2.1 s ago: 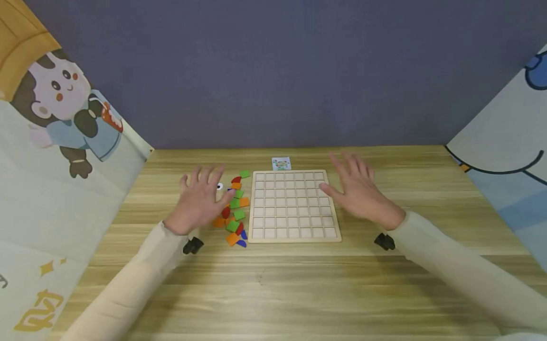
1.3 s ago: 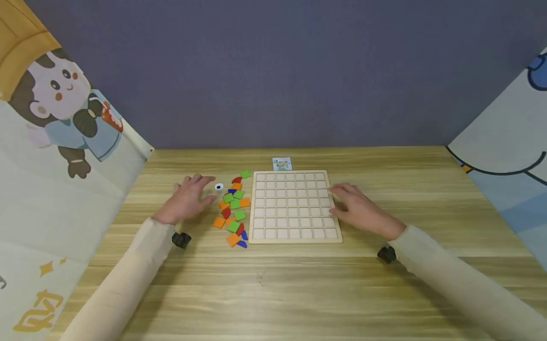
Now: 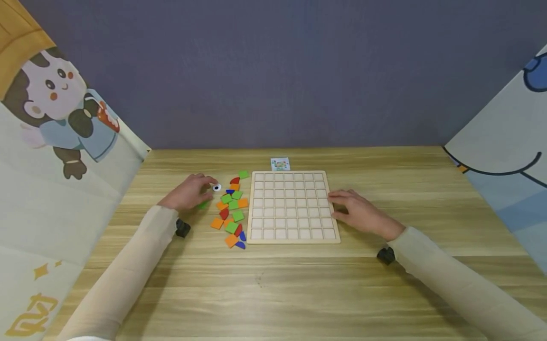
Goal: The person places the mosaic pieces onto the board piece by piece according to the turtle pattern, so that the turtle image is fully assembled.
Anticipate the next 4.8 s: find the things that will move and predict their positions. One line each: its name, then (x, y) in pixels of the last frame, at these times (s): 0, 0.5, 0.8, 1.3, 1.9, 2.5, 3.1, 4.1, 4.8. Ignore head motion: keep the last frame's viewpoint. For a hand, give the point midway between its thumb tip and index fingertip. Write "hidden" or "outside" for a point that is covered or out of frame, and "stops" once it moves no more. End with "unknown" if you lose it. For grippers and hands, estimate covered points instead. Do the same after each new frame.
white eye tile: (217, 188) (216, 188) (217, 188) (225, 184) (250, 188) (257, 189) (259, 190) (260, 184) (259, 186)
left hand: (215, 191) (219, 192) (221, 191) (228, 187) (253, 191) (261, 191) (262, 193) (263, 187) (261, 188)

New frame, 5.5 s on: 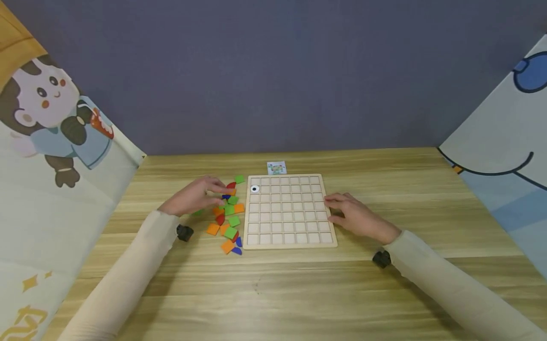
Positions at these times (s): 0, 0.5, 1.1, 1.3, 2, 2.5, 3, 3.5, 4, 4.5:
green square tile: (198, 212) (198, 212) (199, 211) (199, 211) (212, 203) (224, 201) (241, 197) (252, 198) stops
left hand: (228, 200) (201, 215) (199, 214) (200, 213) (210, 207) (224, 204) (242, 202) (252, 204) stops

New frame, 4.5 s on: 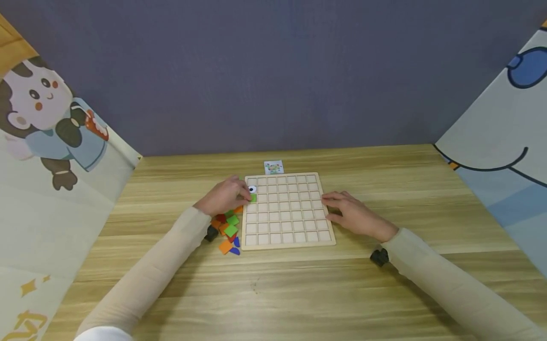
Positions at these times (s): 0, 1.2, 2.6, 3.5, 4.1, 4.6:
red quarter-circle tile: (220, 219) (220, 219) (215, 215) (212, 214) (212, 213) (218, 206)
left hand: (251, 204) (222, 206) (217, 219) (217, 218) (214, 218) (218, 210)

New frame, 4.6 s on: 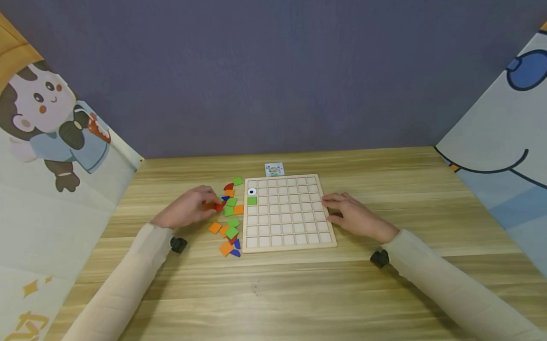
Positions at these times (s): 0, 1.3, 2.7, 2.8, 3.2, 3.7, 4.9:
red quarter-circle tile: (219, 207) (258, 188) (265, 188) stops
left hand: (219, 211) (261, 192) (265, 192) (264, 191) (251, 192) (230, 210) (234, 212)

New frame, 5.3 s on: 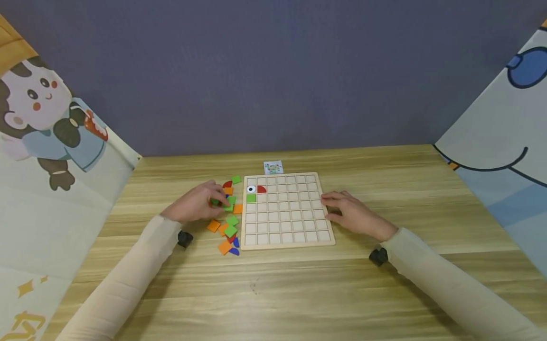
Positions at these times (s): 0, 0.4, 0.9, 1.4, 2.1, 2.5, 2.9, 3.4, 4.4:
green square tile: (228, 207) (243, 201) (260, 199) stops
left hand: (227, 212) (241, 205) (260, 203) (263, 201) (258, 203) (250, 202) (237, 208) (227, 234) (227, 240)

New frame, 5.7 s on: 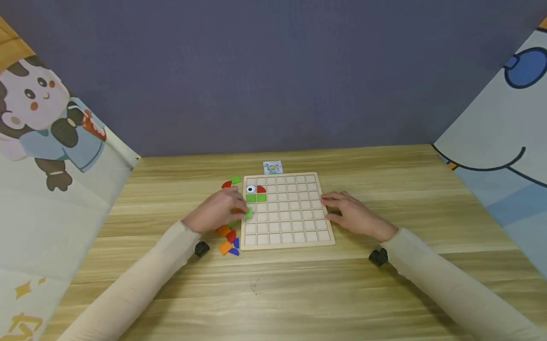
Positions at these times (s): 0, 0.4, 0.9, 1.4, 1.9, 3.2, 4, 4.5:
green square tile: (249, 214) (257, 206) stops
left hand: (248, 219) (258, 211) (263, 212) (264, 212) (263, 213) (225, 241) (226, 239) (229, 235)

